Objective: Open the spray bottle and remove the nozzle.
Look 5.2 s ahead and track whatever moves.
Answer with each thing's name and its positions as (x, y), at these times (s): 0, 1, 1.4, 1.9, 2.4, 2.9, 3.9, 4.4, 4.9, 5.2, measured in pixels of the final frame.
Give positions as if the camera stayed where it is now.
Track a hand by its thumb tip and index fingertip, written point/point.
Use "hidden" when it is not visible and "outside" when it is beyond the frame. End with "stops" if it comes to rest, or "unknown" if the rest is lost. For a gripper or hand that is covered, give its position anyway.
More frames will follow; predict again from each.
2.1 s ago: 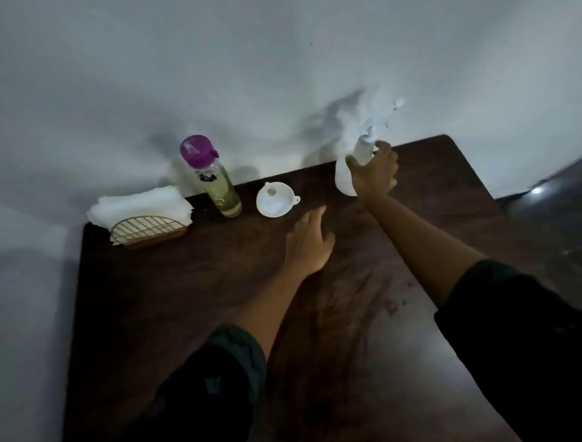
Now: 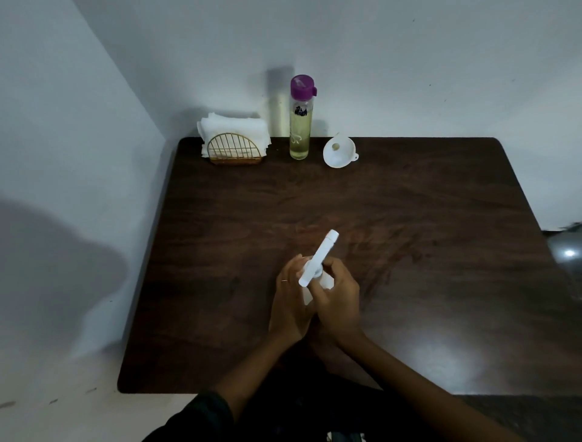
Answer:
white spray nozzle with tube: (318, 258) (313, 259) (313, 258) (314, 254) (320, 223) (368, 158) (439, 163) (394, 228) (358, 247) (353, 246)
right hand: (306, 271)/(312, 265) (291, 275)/(318, 250) (289, 284)/(314, 252) (299, 277)/(314, 260) (308, 251)/(319, 232) (340, 191)/(356, 169) (433, 171)/(422, 169) (408, 240)/(386, 235) (361, 256)/(358, 252) (357, 264)/(357, 257)

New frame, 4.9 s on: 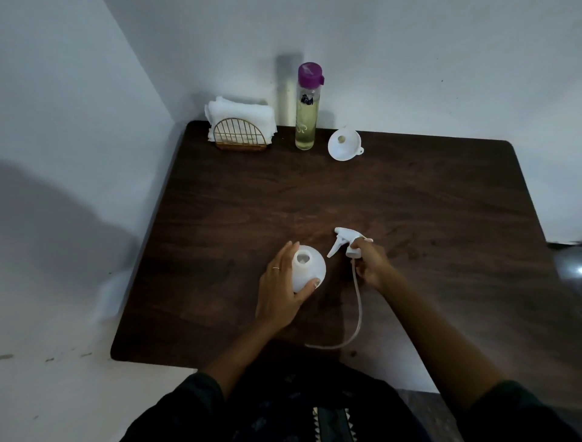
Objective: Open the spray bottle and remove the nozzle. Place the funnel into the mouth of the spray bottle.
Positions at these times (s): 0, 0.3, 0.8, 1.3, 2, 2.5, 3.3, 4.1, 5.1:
white spray bottle body: (306, 268) (305, 266) (301, 267) (301, 267) (301, 267) (301, 267) (298, 279) (302, 277) (297, 280)
white plastic funnel: (345, 145) (345, 145) (345, 145) (345, 145) (340, 142) (330, 189) (303, 242) (307, 239) (300, 248)
left hand: (317, 278)/(296, 240) (314, 275)/(289, 239) (259, 229)/(259, 221) (331, 155)/(317, 145) (333, 149)/(324, 132) (313, 210)/(310, 185) (300, 264)/(293, 245) (298, 260)/(288, 242) (300, 268)/(286, 242)
right hand: (351, 248)/(348, 244) (347, 256)/(347, 249) (384, 224)/(387, 218) (347, 158)/(366, 145) (352, 151)/(359, 129) (356, 182)/(354, 163) (323, 225)/(315, 208) (325, 224)/(322, 206) (314, 231)/(313, 208)

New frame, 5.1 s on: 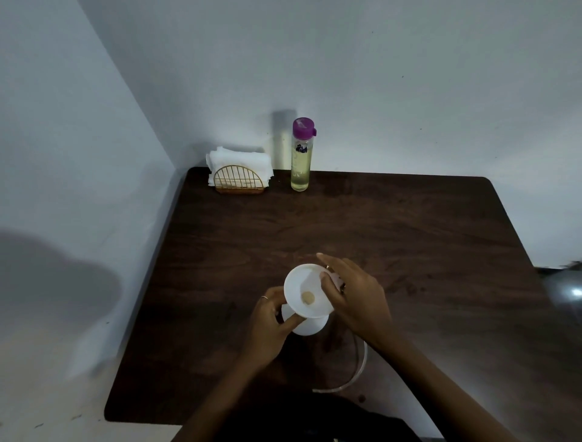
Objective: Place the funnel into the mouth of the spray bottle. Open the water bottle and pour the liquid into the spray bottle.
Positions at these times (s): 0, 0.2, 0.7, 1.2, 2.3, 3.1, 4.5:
white spray bottle body: (306, 323) (304, 321) (301, 311) stops
clear water bottle with yellow liquid: (301, 164) (301, 164) (301, 164) (300, 160) (307, 135) (295, 147) (291, 140)
purple bottle cap: (304, 128) (304, 128) (304, 128) (302, 127) (315, 1) outside hidden
left hand: (310, 311)/(295, 285) (301, 314)/(290, 284) (268, 249)/(269, 238) (308, 177)/(294, 163) (334, 144)/(307, 115) (338, 159)/(309, 122) (330, 150)/(305, 112)
right hand: (323, 274)/(320, 251) (329, 260)/(324, 246) (347, 223)/(340, 221) (290, 168)/(306, 154) (322, 30)/(323, 30) outside outside

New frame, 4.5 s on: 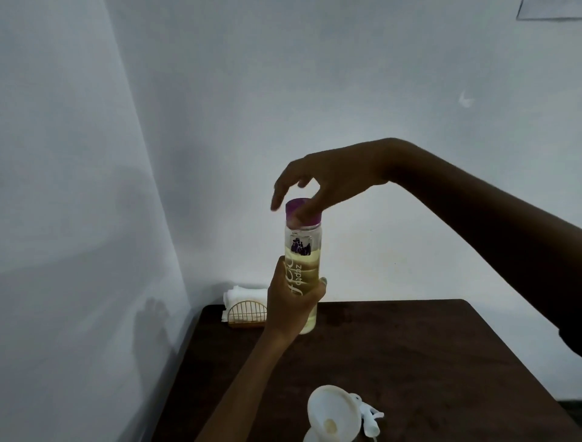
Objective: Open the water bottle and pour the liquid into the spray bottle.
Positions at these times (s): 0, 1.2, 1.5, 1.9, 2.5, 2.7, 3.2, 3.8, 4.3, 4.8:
white plastic funnel: (334, 415) (334, 415) (334, 415) (334, 415) (334, 415) (334, 415) (334, 415) (334, 415) (334, 415) (329, 426)
clear water bottle with yellow liquid: (302, 276) (303, 282) (308, 282) (305, 282) (312, 292) (313, 293) (313, 291) (328, 291) (359, 328) (360, 377)
purple bottle cap: (303, 212) (305, 222) (311, 221) (335, 212) (395, 412) outside stops
left hand: (327, 281)/(309, 260) (325, 290)/(307, 270) (332, 292)/(314, 272) (329, 297)/(310, 276) (332, 308)/(315, 295) (333, 309)/(317, 294) (334, 308)/(316, 295) (346, 315)/(329, 284) (324, 368)/(322, 368) (311, 392)/(312, 419)
right hand: (287, 219)/(276, 211) (283, 240)/(278, 223) (314, 238)/(294, 230) (331, 211)/(315, 202) (390, 424)/(410, 421) outside (354, 345)/(354, 330) (304, 296)/(305, 276) (341, 342)/(344, 322) (351, 406)/(358, 381)

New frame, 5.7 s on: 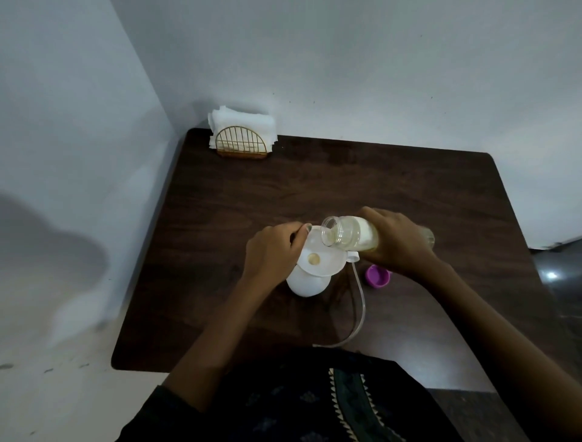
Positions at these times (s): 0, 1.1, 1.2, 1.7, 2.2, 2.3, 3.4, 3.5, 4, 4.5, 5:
right hand: (353, 253)/(357, 225) (357, 249)/(356, 220) (357, 249)/(356, 220) (356, 250)/(353, 219) (356, 249)/(354, 220) (356, 249)/(355, 221) (359, 248)/(359, 222) stops

